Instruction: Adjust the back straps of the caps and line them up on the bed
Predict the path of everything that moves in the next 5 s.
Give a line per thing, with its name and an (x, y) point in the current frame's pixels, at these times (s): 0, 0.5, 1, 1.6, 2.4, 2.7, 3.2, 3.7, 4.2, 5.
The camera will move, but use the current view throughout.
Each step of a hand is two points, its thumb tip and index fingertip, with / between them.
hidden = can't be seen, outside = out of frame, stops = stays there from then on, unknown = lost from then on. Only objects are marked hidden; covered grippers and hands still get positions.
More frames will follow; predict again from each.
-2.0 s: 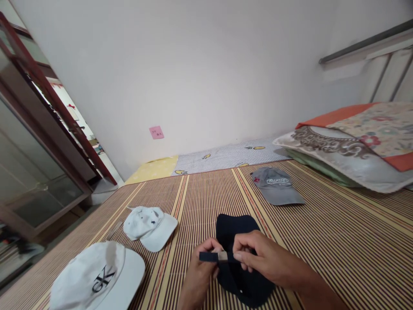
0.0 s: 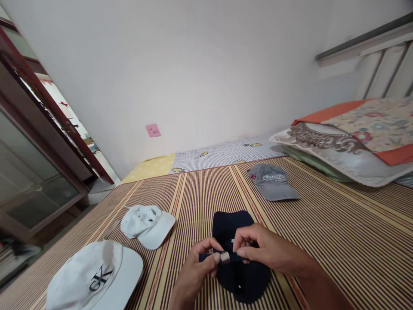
navy blue baseball cap: (240, 257) (240, 256) (240, 256) (237, 257) (246, 266) (242, 272) (241, 270) (220, 257) (225, 250) (225, 246)
left hand: (220, 252)/(222, 256) (220, 247)/(219, 249) (223, 251)/(221, 254) (215, 249)/(212, 250) (217, 255)/(216, 267) (200, 253)/(202, 262) (180, 255)/(189, 260) (182, 233)/(199, 230) (180, 235)/(198, 219) (183, 233)/(199, 216)
right hand: (238, 252)/(236, 256) (231, 264)/(224, 255) (227, 258)/(229, 258) (234, 250)/(240, 257) (244, 234)/(243, 239) (253, 239)/(242, 241) (261, 230)/(258, 235) unknown

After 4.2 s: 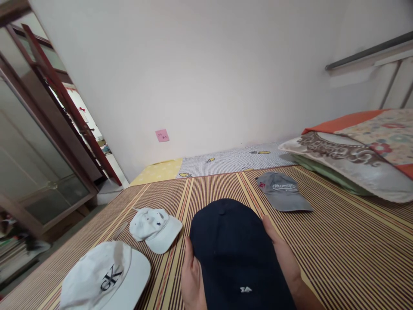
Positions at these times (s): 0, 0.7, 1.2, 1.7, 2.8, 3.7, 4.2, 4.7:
navy blue baseball cap: (237, 258) (235, 255) (239, 252) (231, 253) (225, 254) (231, 256) (230, 258) (222, 260)
left hand: (192, 239)/(209, 225) (193, 238)/(209, 221) (195, 240)/(207, 222) (195, 252)/(197, 227) (198, 236)/(209, 223) unknown
right hand: (259, 214)/(230, 222) (261, 218)/(238, 213) (263, 216)/(242, 209) (255, 223)/(237, 218) (254, 217)/(237, 210) (251, 220)/(235, 217) (251, 216)/(235, 219) (238, 222)/(230, 225)

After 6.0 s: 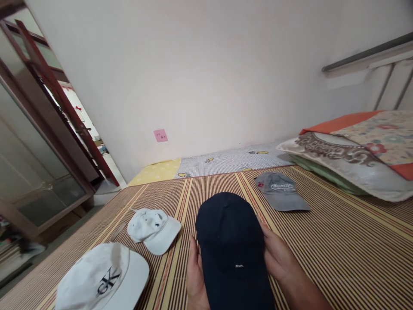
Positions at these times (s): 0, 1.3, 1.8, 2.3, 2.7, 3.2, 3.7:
navy blue baseball cap: (233, 252) (215, 251) (232, 240) (230, 248) stops
left hand: (198, 234)/(213, 224) (190, 233)/(201, 222) (204, 237)/(208, 226) (205, 239)/(209, 228) (200, 238)/(206, 227) (199, 240)/(204, 229) (197, 236)/(200, 227)
right hand: (250, 214)/(242, 214) (240, 223)/(229, 224) (251, 217)/(246, 212) (242, 223)/(237, 223) (240, 224)/(233, 223) (241, 223)/(234, 222) (244, 222)/(236, 220)

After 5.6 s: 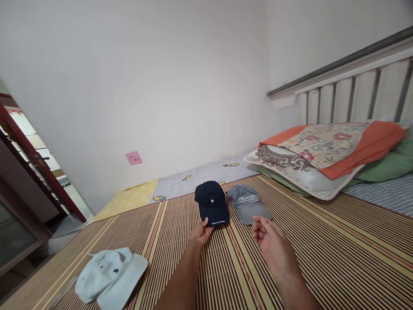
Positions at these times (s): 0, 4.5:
navy blue baseball cap: (212, 203) (198, 220)
left hand: (207, 216)/(206, 212) (136, 302)/(135, 300)

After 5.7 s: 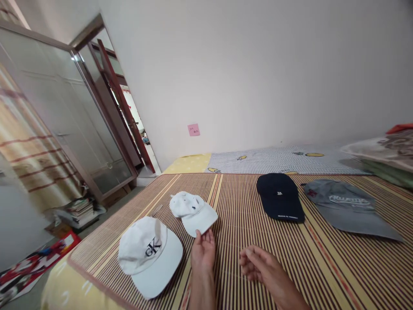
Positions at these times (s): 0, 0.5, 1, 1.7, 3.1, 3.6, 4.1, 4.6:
white cap with polo logo: (194, 214) (221, 205) (267, 243) (265, 264) (262, 264) (259, 254) (254, 262) (257, 269)
left hand: (199, 230)/(198, 226) (219, 233)/(217, 226) (267, 292)/(271, 258) (233, 246)/(233, 226) (223, 227)/(228, 223) (222, 236)/(216, 225) (231, 250)/(232, 256) (237, 263)/(242, 262)
right hand: (243, 245)/(239, 257) (267, 231)/(251, 235) (308, 229)/(277, 224) (290, 248)/(275, 236) unknown

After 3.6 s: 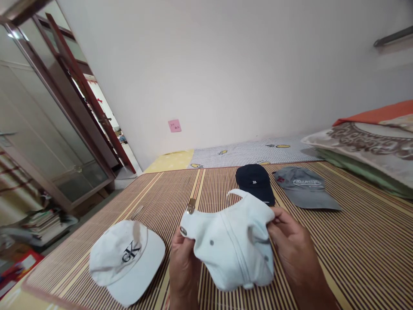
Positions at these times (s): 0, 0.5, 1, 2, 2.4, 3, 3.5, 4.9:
white cap with polo logo: (232, 241) (231, 249) (233, 255) (237, 253) stops
left hand: (199, 229)/(194, 220) (211, 242)/(213, 247) (216, 253)/(221, 251) (227, 248)/(228, 251) (221, 249)/(223, 252) (218, 252)/(224, 257) (220, 249)/(222, 260) (221, 249)/(225, 256)
right hand: (257, 219)/(260, 217) (257, 245)/(251, 252) (236, 251)/(243, 263) (246, 219)/(243, 229) (230, 243)/(232, 255) (229, 251)/(230, 260) (232, 255)/(234, 265) (235, 249)/(235, 258)

